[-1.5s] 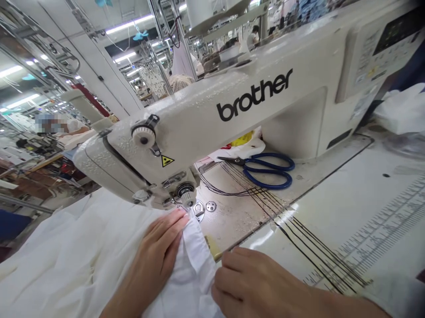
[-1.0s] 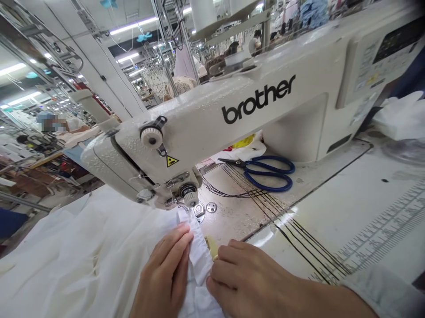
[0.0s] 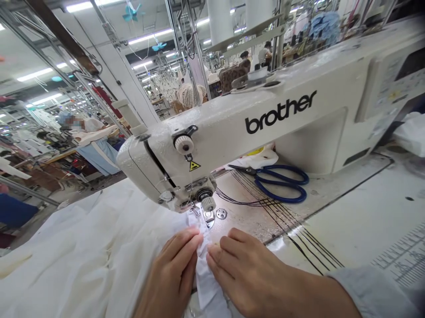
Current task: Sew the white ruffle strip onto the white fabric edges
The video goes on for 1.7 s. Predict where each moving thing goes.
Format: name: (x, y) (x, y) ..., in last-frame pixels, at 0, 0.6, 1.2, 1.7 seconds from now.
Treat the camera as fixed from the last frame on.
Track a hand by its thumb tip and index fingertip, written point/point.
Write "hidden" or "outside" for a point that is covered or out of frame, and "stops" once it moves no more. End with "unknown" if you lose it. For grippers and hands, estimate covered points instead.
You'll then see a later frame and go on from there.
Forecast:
white ruffle strip: (207, 274) (206, 268) (208, 266) (209, 261)
left hand: (193, 250)/(205, 237) (186, 246)/(201, 233) (196, 252)/(206, 240) (194, 241)/(203, 229)
right hand: (221, 267)/(211, 263) (221, 265)/(214, 267) (225, 282)/(218, 287) (229, 271)/(216, 269)

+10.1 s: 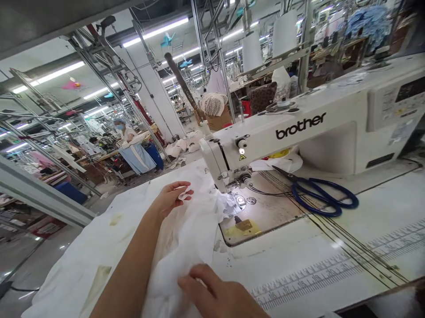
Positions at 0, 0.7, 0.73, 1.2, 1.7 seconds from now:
large white fabric: (143, 243) (137, 242) (136, 240) (150, 231) (149, 231)
left hand: (189, 186)/(191, 186) (203, 220)/(207, 217) (203, 225)/(206, 224) (199, 223)/(202, 225) (193, 225)/(199, 226)
right hand: (199, 313)/(182, 287) (197, 292)/(191, 281) (196, 294)/(192, 285) (190, 317)/(197, 304) (191, 309)/(197, 303)

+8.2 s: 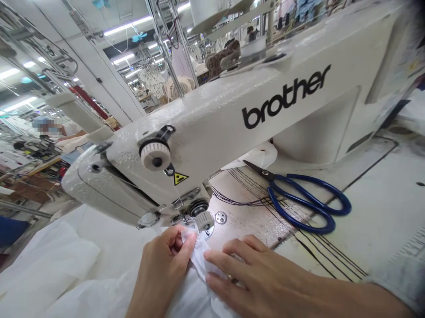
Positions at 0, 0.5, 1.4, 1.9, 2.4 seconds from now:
left hand: (196, 231)/(183, 257) (190, 229)/(181, 258) (184, 225)/(181, 241) unknown
right hand: (226, 292)/(215, 277) (225, 282)/(219, 275) (224, 284)/(211, 272) (232, 280)/(211, 264) (224, 274)/(208, 257)

